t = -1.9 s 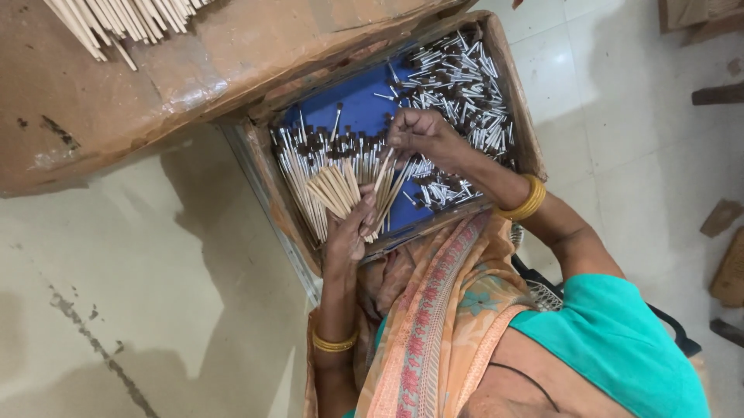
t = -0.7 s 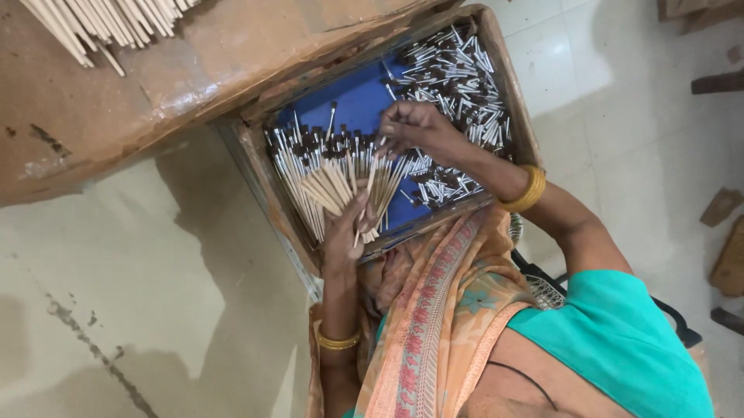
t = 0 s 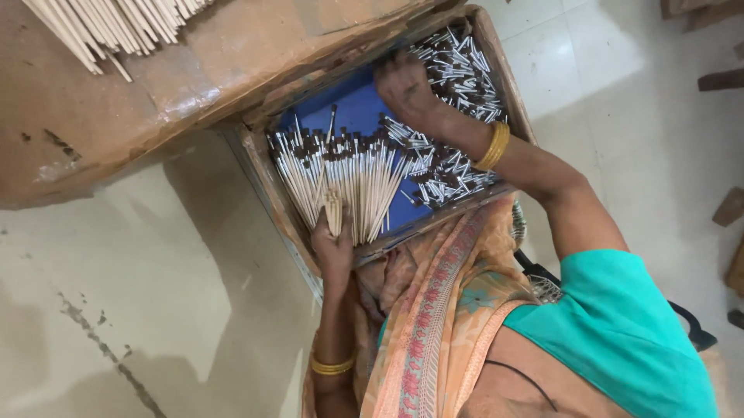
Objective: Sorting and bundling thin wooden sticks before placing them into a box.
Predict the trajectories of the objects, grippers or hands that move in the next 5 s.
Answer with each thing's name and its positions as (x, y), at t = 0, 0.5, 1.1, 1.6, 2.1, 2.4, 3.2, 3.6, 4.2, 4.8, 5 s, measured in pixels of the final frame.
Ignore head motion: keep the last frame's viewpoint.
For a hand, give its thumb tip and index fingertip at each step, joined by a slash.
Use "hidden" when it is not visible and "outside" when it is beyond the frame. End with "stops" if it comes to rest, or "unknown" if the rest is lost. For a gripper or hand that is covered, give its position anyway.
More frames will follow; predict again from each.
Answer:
bundle of thin wooden sticks: (334, 214) (332, 197) (338, 201) (375, 209) (370, 196) (334, 195) (367, 212) (380, 201) (335, 187) (391, 201) (369, 199)
left hand: (347, 212)/(345, 203) (361, 198)/(366, 184) (368, 203)/(372, 190) (374, 202)/(368, 185) (364, 215)/(355, 199) (358, 194)/(360, 183) (365, 205)/(359, 191) (374, 212)/(371, 193) (366, 190)/(366, 175) (389, 197)/(377, 180) (361, 204)/(357, 186)
right hand: (392, 87)/(395, 84) (389, 130)/(387, 135) (391, 137)/(392, 143) (383, 145)/(380, 150) (411, 112)/(395, 99) (396, 113)/(391, 106) (368, 151)/(365, 153) (387, 134)/(377, 120) (395, 104)/(394, 107) (387, 146)/(392, 149) (378, 120)/(379, 118)

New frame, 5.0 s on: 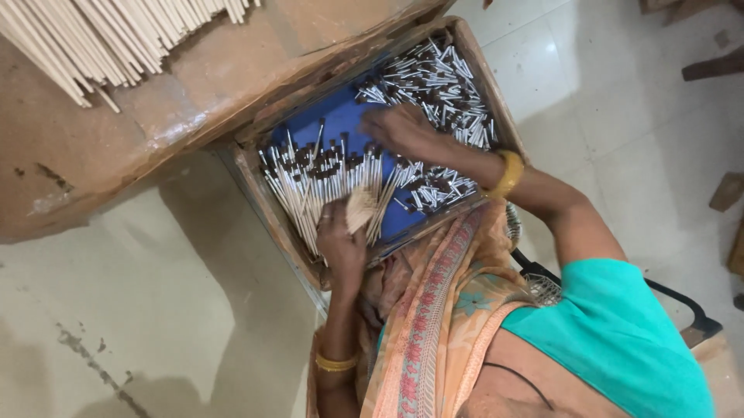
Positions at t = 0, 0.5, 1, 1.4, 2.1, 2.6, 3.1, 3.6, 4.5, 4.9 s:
bundle of thin wooden sticks: (360, 208) (328, 201) (339, 197) (336, 218) (335, 199) (331, 221) (363, 208) (338, 203) (320, 205) (330, 203)
left hand: (354, 214)/(348, 196) (354, 204)/(360, 203) (369, 198)/(372, 186) (347, 222)/(345, 210) (362, 201)/(366, 188) (345, 222)/(347, 212) (363, 222)/(364, 202) (369, 209)/(375, 201) (347, 203)/(344, 188) (360, 204)/(365, 190)
right hand: (364, 130)/(365, 127) (367, 105)/(365, 97) (382, 147)/(384, 147) (367, 107)/(364, 99) (372, 151)/(372, 156) (363, 112)/(351, 96) (386, 114)/(383, 114) (381, 163)/(381, 163) (370, 111)/(372, 109) (372, 151)/(373, 153)

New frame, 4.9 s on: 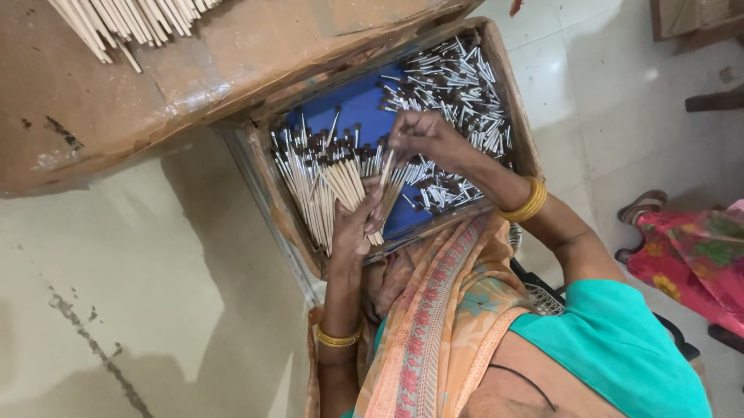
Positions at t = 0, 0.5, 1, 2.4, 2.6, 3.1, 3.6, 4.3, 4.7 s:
bundle of thin wooden sticks: (346, 188) (347, 209) (348, 186) (347, 182) (349, 185) (367, 207) (345, 190) (364, 198) (357, 202)
left hand: (378, 192)/(383, 178) (358, 214)/(354, 199) (375, 195)/(381, 183) (371, 190)/(379, 176) (374, 191)/(378, 178) (358, 213)/(357, 202) (372, 195)/(373, 199) (387, 197)/(388, 188) (361, 212)/(367, 199)
right hand: (395, 139)/(395, 142) (386, 92)/(391, 87) (396, 134)/(394, 138) (399, 128)/(395, 132) (401, 126)/(399, 134) (396, 137)/(418, 139) (395, 131)/(391, 131) (395, 156)/(397, 156) (380, 97)/(401, 88)

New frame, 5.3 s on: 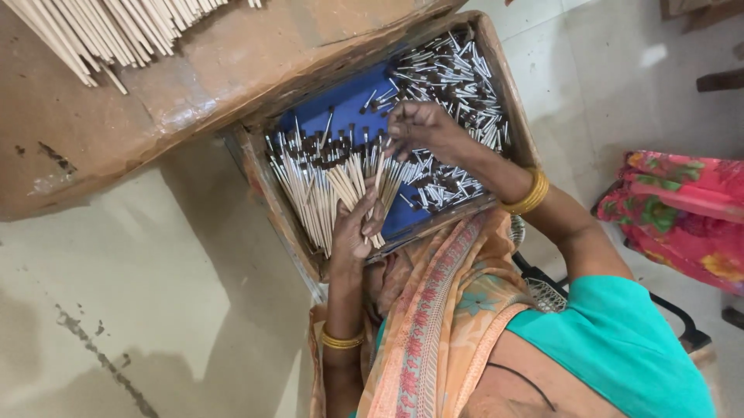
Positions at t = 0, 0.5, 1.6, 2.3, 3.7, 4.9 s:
bundle of thin wooden sticks: (348, 187) (369, 201) (370, 201) (337, 192) stops
left hand: (370, 194)/(376, 182) (366, 208)/(361, 191) (361, 209)/(363, 195) (359, 200)/(364, 188) (366, 198)/(374, 185) (368, 193)/(373, 182)
right hand: (391, 127)/(391, 132) (375, 146)/(373, 146) (379, 159)/(379, 167) (379, 133)/(377, 136) (380, 148)/(381, 149) (383, 148)/(383, 149)

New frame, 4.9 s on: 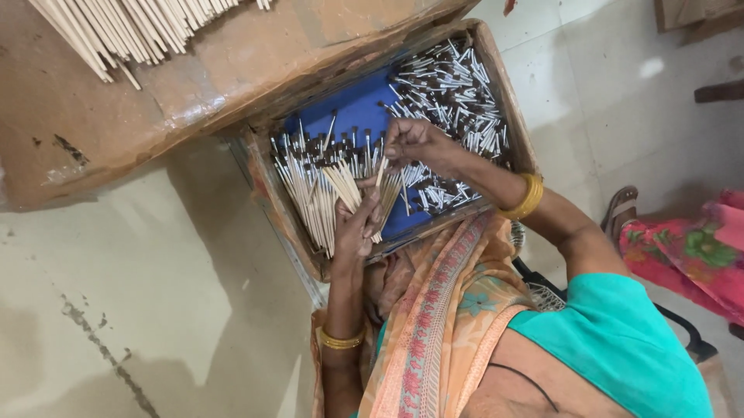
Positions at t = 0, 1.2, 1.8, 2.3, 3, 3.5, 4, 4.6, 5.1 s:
bundle of thin wooden sticks: (345, 188) (339, 194) (353, 183) (347, 187) (342, 193) (347, 181) (343, 203) (343, 194) (343, 206)
left hand: (374, 192)/(378, 181) (356, 201)/(355, 195) (374, 190)/(383, 177) (374, 191)/(379, 179) (351, 209)/(354, 202) (368, 190)/(378, 181) (344, 215)/(337, 198) (363, 199)/(368, 185) (347, 213)/(346, 204)
right hand: (389, 149)/(389, 150) (403, 92)/(401, 89) (399, 125)/(397, 127) (396, 134)/(395, 137) (399, 106)/(378, 94) (390, 127)/(389, 127) (399, 115)/(383, 106) (381, 135)/(379, 138) (405, 95)/(400, 82)

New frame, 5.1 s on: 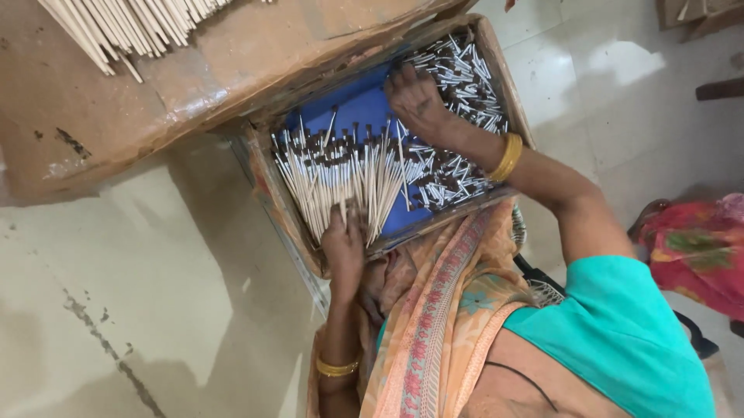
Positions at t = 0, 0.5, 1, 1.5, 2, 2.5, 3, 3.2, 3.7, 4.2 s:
bundle of thin wooden sticks: (345, 206) (357, 186) (376, 191) (333, 201) (351, 183) (338, 203) (347, 193) (337, 196) (341, 189) hidden
left hand: (349, 213)/(348, 205) (375, 194)/(384, 178) (371, 197)/(377, 193) (343, 210)/(348, 201) (365, 193)/(372, 180) (346, 215)/(347, 201) (355, 199)/(355, 182) (350, 199)/(347, 182) (363, 197)/(372, 182) (343, 214)/(343, 197)
right hand: (406, 95)/(401, 82) (394, 131)/(391, 131) (387, 149)/(388, 150) (387, 106)/(386, 80) (383, 142)/(383, 145) (386, 90)/(373, 85) (370, 122)/(364, 116) (363, 107)/(371, 108) (376, 146)/(376, 149) (389, 119)/(390, 112)

